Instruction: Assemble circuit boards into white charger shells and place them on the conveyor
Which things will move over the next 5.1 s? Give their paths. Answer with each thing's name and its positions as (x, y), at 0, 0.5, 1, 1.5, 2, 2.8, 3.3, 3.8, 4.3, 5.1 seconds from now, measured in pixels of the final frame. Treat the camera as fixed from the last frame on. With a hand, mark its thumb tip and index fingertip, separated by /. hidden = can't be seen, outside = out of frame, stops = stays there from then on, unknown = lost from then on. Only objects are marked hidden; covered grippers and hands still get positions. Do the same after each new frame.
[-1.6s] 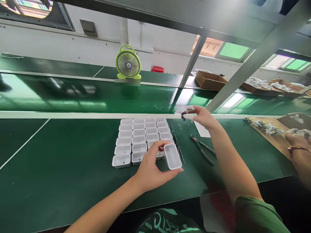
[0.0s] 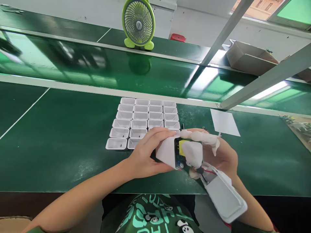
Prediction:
white charger shell: (167, 152) (167, 153) (167, 153) (168, 154) (169, 154) (168, 157) (169, 157) (183, 178) (186, 176) (188, 175)
circuit board with wired white plug cap: (190, 155) (189, 155) (189, 155) (190, 157) (191, 157) (190, 160) (187, 159) (193, 201) (178, 170) (184, 168)
left hand: (179, 169)/(178, 134) (180, 171)/(178, 136) (181, 171)/(178, 136) (181, 171)/(178, 138) (181, 172)/(180, 138) (181, 174)/(180, 139) (182, 174)/(181, 140) (183, 230)/(193, 153) (184, 171)/(179, 159) (180, 174)/(186, 175)
right hand: (189, 171)/(194, 137) (188, 171)/(192, 138) (191, 170)/(192, 138) (191, 172)/(194, 139) (192, 171)/(194, 139) (191, 173)/(195, 140) (188, 172)/(190, 140) (193, 193)/(195, 162) (179, 177)/(190, 163) (181, 176)/(191, 163)

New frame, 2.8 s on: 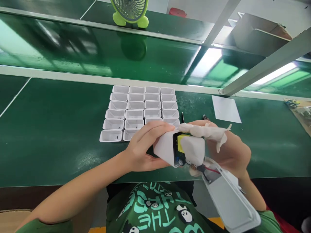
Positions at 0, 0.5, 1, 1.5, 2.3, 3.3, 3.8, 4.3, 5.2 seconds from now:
white charger shell: (165, 148) (166, 149) (181, 169) (184, 166) (187, 164) (179, 160) (191, 165) (194, 169) (189, 175)
circuit board with wired white plug cap: (189, 151) (186, 150) (192, 192) (176, 160) (183, 157) (181, 157) hidden hidden hidden
left hand: (179, 165)/(178, 129) (180, 165)/(179, 130) (181, 220)/(193, 144) (183, 161)/(178, 149) (179, 164)/(185, 165) (184, 177)/(187, 154) (183, 166)/(185, 143) (178, 156)/(182, 141) (191, 201)/(201, 160)
right hand: (190, 164)/(195, 130) (187, 163)/(190, 129) (192, 183)/(195, 154) (178, 166)/(189, 152) (180, 165)/(189, 153) (184, 168)/(179, 166) (187, 176)/(189, 165) (196, 190)/(194, 175) (194, 172)/(178, 155)

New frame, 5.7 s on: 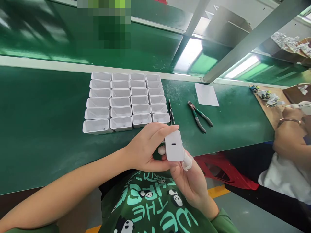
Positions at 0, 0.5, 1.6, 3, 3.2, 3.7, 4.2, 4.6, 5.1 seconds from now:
white charger shell: (174, 146) (173, 145) (162, 149) (179, 140) (179, 140) (182, 138) stops
circuit board with wired white plug cap: hidden hidden hidden (177, 142) (176, 141) (180, 138) stops
metal tweezers: (171, 113) (171, 113) (171, 113) (169, 110) (212, 110) (210, 154) (205, 154) (205, 156) (205, 156)
left hand: (178, 167)/(184, 129) (163, 155)/(169, 124) (180, 182)/(178, 126) (166, 146)/(172, 137) (166, 146)/(172, 139) (174, 153)/(173, 139) stops
right hand: (180, 150)/(172, 144) (190, 159)/(183, 155) (178, 158)/(177, 145) (178, 117)/(179, 117) (197, 118)/(201, 119) (197, 149)/(207, 150) (193, 152)/(203, 152) (189, 153)/(197, 152) (191, 152)/(201, 151)

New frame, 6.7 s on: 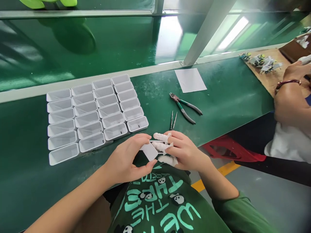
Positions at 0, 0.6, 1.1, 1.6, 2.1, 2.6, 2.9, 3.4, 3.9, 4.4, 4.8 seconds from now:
white charger shell: (159, 148) (158, 151) (144, 158) (140, 60) (39, 32) stops
circuit board with wired white plug cap: (153, 150) (151, 153) (138, 158) (135, 45) (49, 20) stops
left hand: (151, 159)/(151, 145) (152, 159)/(152, 144) (155, 165)/(150, 139) (140, 160)/(133, 147) (121, 147)/(113, 135) (124, 146)/(128, 148) (127, 147)/(130, 150) (122, 143)/(127, 144) (126, 147)/(122, 146) (123, 149)/(129, 146) (126, 153)/(131, 149)
right hand: (162, 160)/(162, 155) (165, 162)/(161, 152) (159, 158)/(158, 138) (150, 65)/(153, 38) (128, 114)/(110, 95) (133, 133)/(126, 133) (133, 133)/(124, 133) (128, 141)/(123, 142) (131, 139)/(110, 129) (130, 139)/(113, 129) (131, 138)/(121, 136)

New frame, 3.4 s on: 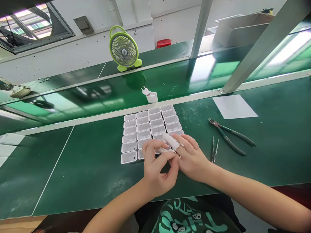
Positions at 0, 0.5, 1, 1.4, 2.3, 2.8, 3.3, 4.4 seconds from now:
left hand: (172, 155)/(177, 157) (177, 160)/(174, 158) (172, 160)/(178, 159) (174, 165)/(179, 162) (172, 159)/(175, 157) (174, 155)/(179, 153) (175, 155)/(179, 154) (178, 155)/(182, 154)
right hand: (173, 156)/(168, 156) (176, 155)/(167, 142) (174, 154)/(166, 143) (175, 154)/(168, 150) (181, 144)/(176, 135) (200, 120)/(208, 133) (202, 118)/(208, 131) (196, 122)/(196, 128)

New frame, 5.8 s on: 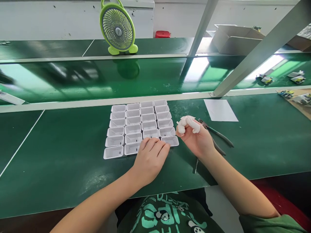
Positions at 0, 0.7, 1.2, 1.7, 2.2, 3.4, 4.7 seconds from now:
left hand: (163, 149)/(169, 146) (162, 148)/(165, 148) (163, 150)/(167, 148) (165, 150)/(166, 148) (170, 149)/(163, 138) (166, 147)/(161, 137) (166, 149)/(165, 140)
right hand: (185, 120)/(187, 126) (184, 120)/(186, 127) (183, 119)/(184, 121) (179, 121)/(180, 123) (181, 120)/(180, 120) (174, 124)/(173, 117) (165, 111)/(167, 105)

